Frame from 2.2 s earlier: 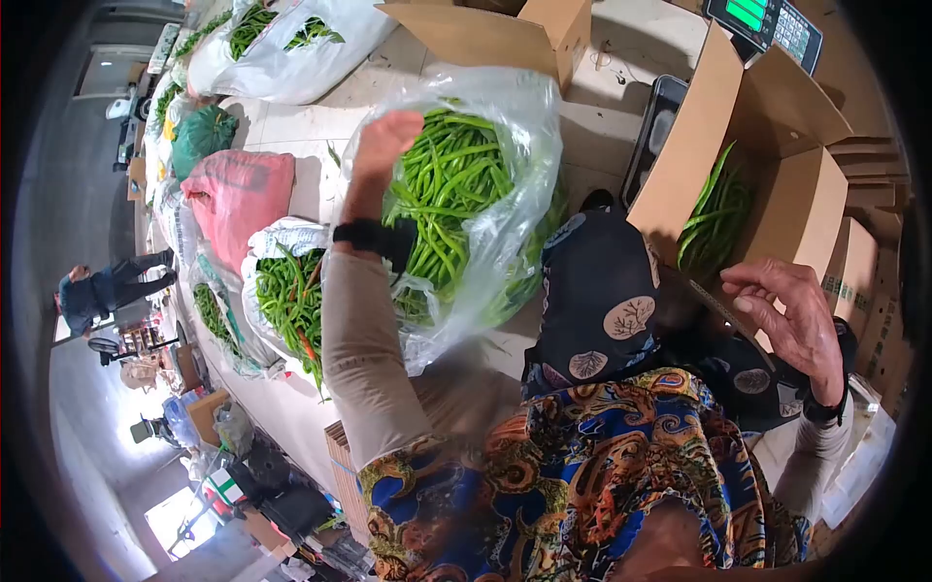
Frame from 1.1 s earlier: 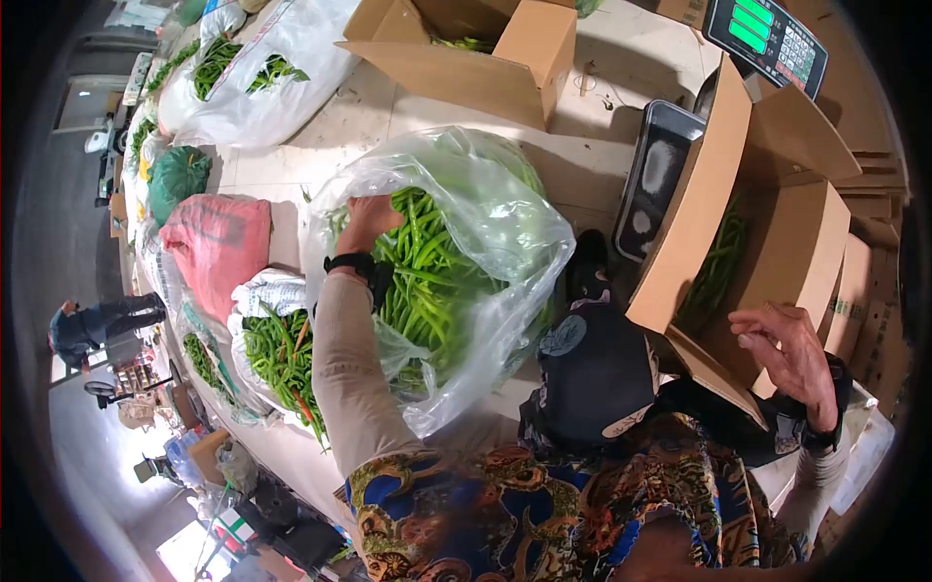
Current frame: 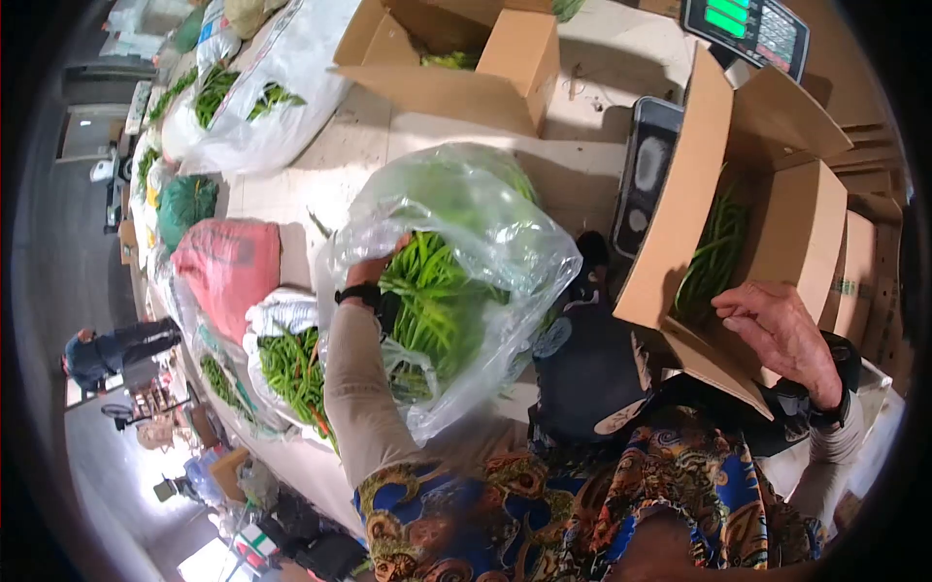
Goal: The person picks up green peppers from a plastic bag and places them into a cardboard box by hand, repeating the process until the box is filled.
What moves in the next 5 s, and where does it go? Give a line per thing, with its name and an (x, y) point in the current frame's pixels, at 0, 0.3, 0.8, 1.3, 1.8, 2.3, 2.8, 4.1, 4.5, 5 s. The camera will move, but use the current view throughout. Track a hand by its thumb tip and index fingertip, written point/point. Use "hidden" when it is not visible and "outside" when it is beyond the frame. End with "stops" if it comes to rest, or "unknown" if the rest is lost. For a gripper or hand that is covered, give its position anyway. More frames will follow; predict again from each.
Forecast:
clear plastic bag of green peppers: (449, 279) (449, 279) (445, 287) (445, 268) (453, 273) (460, 288) (765, 280) stops
bunch of long green peppers: hidden hidden hidden (404, 283) (330, 296) (332, 322) (818, 175) (809, 241) (799, 238) (781, 231)
left hand: (405, 232)/(395, 223) (414, 231)/(411, 207) (398, 245)/(400, 221) (396, 292)/(387, 261) (353, 347)/(356, 298) (357, 409)/(352, 337) (875, 167)/(832, 117) (801, 205)/(797, 196) (762, 204)/(749, 204) (798, 235)/(785, 194)
right hand: (737, 319)/(727, 300) (654, 287)/(641, 272) (511, 212)/(492, 200) (505, 118)/(495, 112) (557, 139)/(549, 133) (615, 162)/(596, 151) (835, 243)/(786, 155) (825, 220)/(809, 205) (838, 226)/(817, 208) (786, 235)/(779, 207)

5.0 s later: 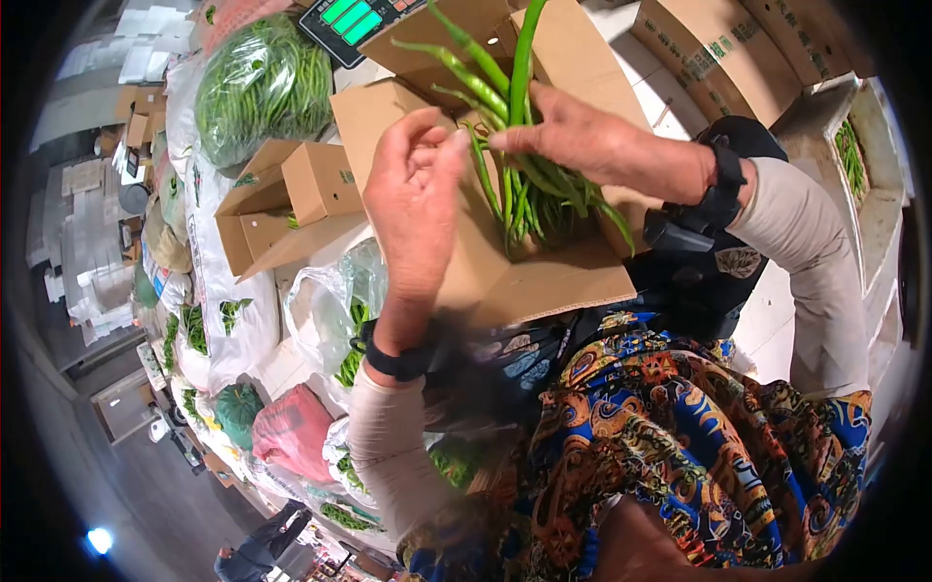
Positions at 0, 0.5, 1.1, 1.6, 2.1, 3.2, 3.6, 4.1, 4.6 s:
clear plastic bag of green peppers: (341, 313) (341, 313) (341, 313) (341, 313) (341, 313) (341, 313) (341, 313) (360, 395) (395, 373)
bunch of long green peppers: (517, 124) (497, 146) (514, 117) (512, 123) (485, 128) (489, 159) (446, 240) hidden hidden
left hand: (470, 142)/(439, 122) (487, 131)/(464, 121) (424, 163)/(426, 159) (531, 187)/(486, 134) (462, 155)/(466, 121) (476, 135)/(479, 114) (284, 323)/(287, 293) (485, 412)/(475, 398) (505, 386)/(492, 373)
right hand: (493, 139)/(487, 112) (480, 197)/(482, 157) (496, 74)/(477, 79) (487, 108)/(483, 102) (493, 98)/(473, 96) (545, 22)/(509, 27) (475, 114)/(464, 121) (372, 356)/(359, 356) (423, 290)/(406, 287)

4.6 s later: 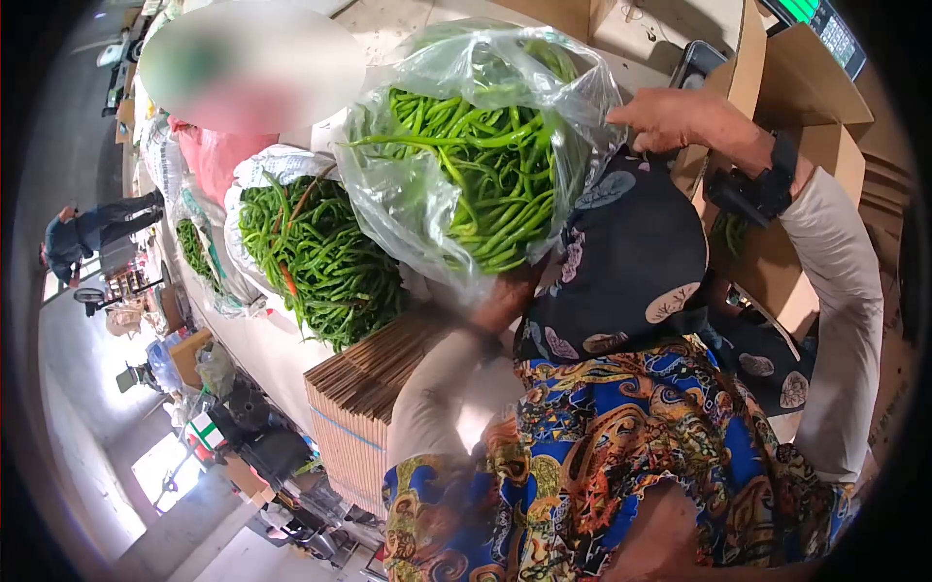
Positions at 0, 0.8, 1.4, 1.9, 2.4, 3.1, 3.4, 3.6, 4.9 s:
clear plastic bag of green peppers: (478, 163) (464, 158) (460, 164) (458, 146) (474, 141) stops
left hand: (530, 280)/(533, 258) (373, 255)/(384, 249) (353, 266)/(373, 275) (433, 149)/(431, 150) (508, 5)/outside (464, 153)/(436, 95) (436, 173)/(427, 150) (461, 167)/(452, 124) (530, 117)/(500, 94)
right hand: (640, 148)/(610, 121) (623, 144)/(597, 106) (598, 121)/(571, 90) (584, 114)/(558, 76) (587, 99)/(555, 70) (580, 106)/(541, 83) (581, 93)/(550, 61) (560, 76)/(537, 52) (607, 87)/(582, 61)

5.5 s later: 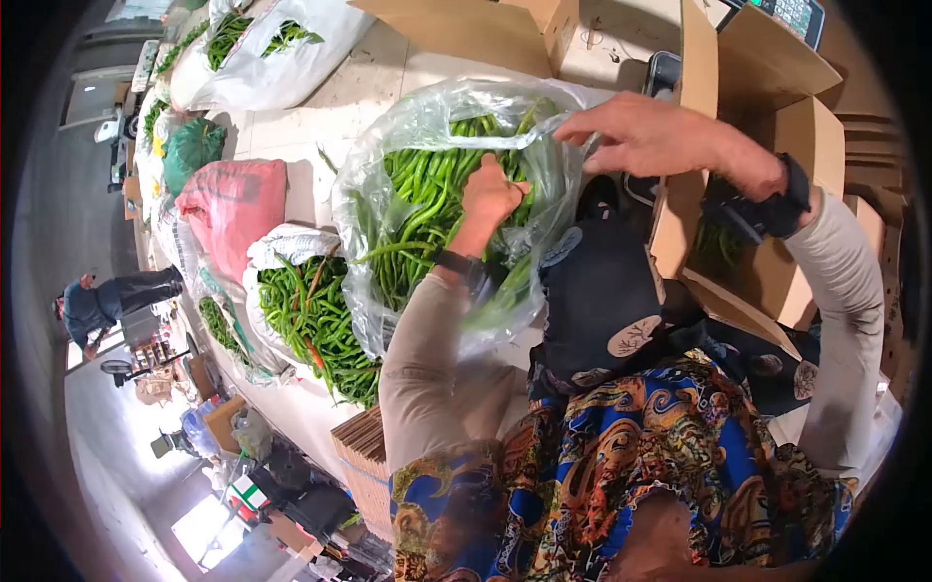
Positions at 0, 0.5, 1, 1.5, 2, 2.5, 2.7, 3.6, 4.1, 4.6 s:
clear plastic bag of green peppers: (454, 211) (516, 218) (829, 239) stops
bunch of long green peppers: (502, 196) (461, 226) (382, 271) (335, 206) hidden (858, 188) (854, 198) (771, 137) (803, 169) (826, 190)
left hand: (523, 187)/(492, 164) (462, 242)/(458, 215) (388, 309)/(377, 270) (371, 291)/(360, 145) (883, 286)/(855, 172) (879, 199)/(864, 162) (861, 200)/(856, 172) (798, 91)/(794, 98) (827, 133)/(814, 118) (862, 167)/(831, 96)
right hand: (594, 168)/(562, 138) (599, 189)/(573, 158) (634, 176)/(606, 141) (782, 168)/(757, 130) unknown

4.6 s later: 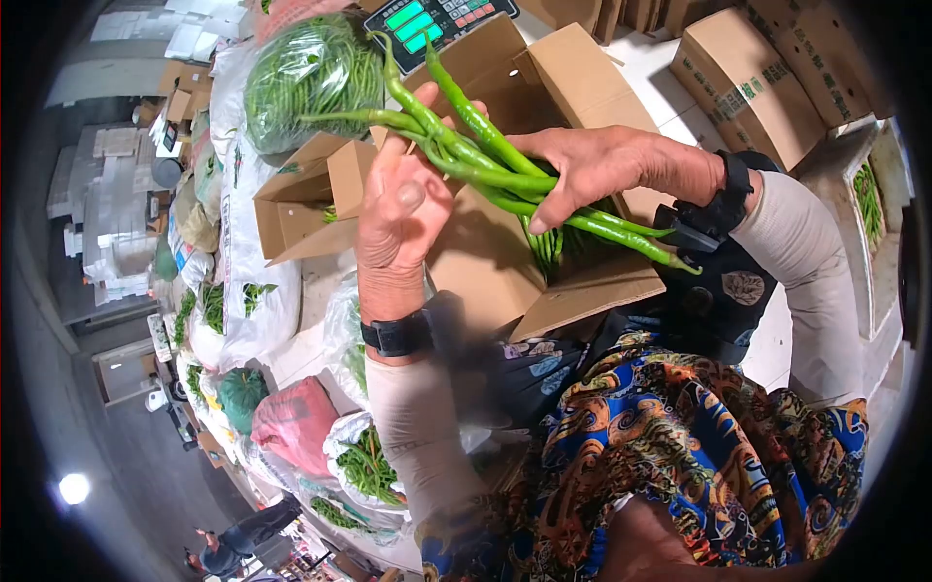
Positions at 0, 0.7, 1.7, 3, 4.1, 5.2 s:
bunch of long green peppers: (502, 172) (540, 132) (525, 154) (540, 115) (572, 118) (574, 133)
left hand: (423, 169)/(439, 91) (530, 147)/(505, 135) (444, 136)/(486, 112) (342, 162)/(368, 108) (496, 164)/(498, 156) (553, 186)/(547, 184)
right hand: (533, 223)/(493, 182) (501, 106)/(496, 109) (549, 206)/(519, 201) (574, 97)/(505, 86) (534, 99)/(518, 117) (538, 102)/(532, 105)

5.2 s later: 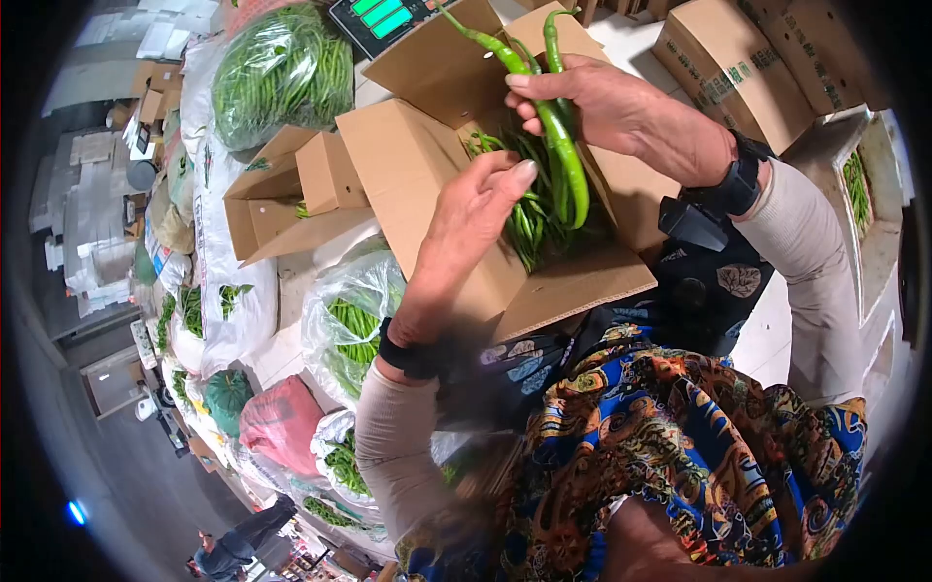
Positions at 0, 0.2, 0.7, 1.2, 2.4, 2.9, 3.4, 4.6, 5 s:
bunch of long green peppers: (553, 116) (528, 136) (531, 153) (498, 184) (468, 225) hidden hidden hidden hidden
left hand: (530, 174)/(524, 171) (553, 170)/(552, 169) (553, 174)/(556, 156) (516, 205)/(526, 198) (347, 385)/(355, 383) (424, 384)/(413, 377) (446, 407)/(426, 392) (460, 394)/(434, 378) (464, 402)/(442, 391)
right hand: (514, 82)/(507, 86) (499, 91)/(487, 93) (506, 85)/(493, 84) (524, 65)/(524, 74) (506, 167)/(503, 171) (512, 157)/(506, 159) (509, 164)/(506, 164) (516, 191)/(512, 192) (514, 197)/(513, 198)

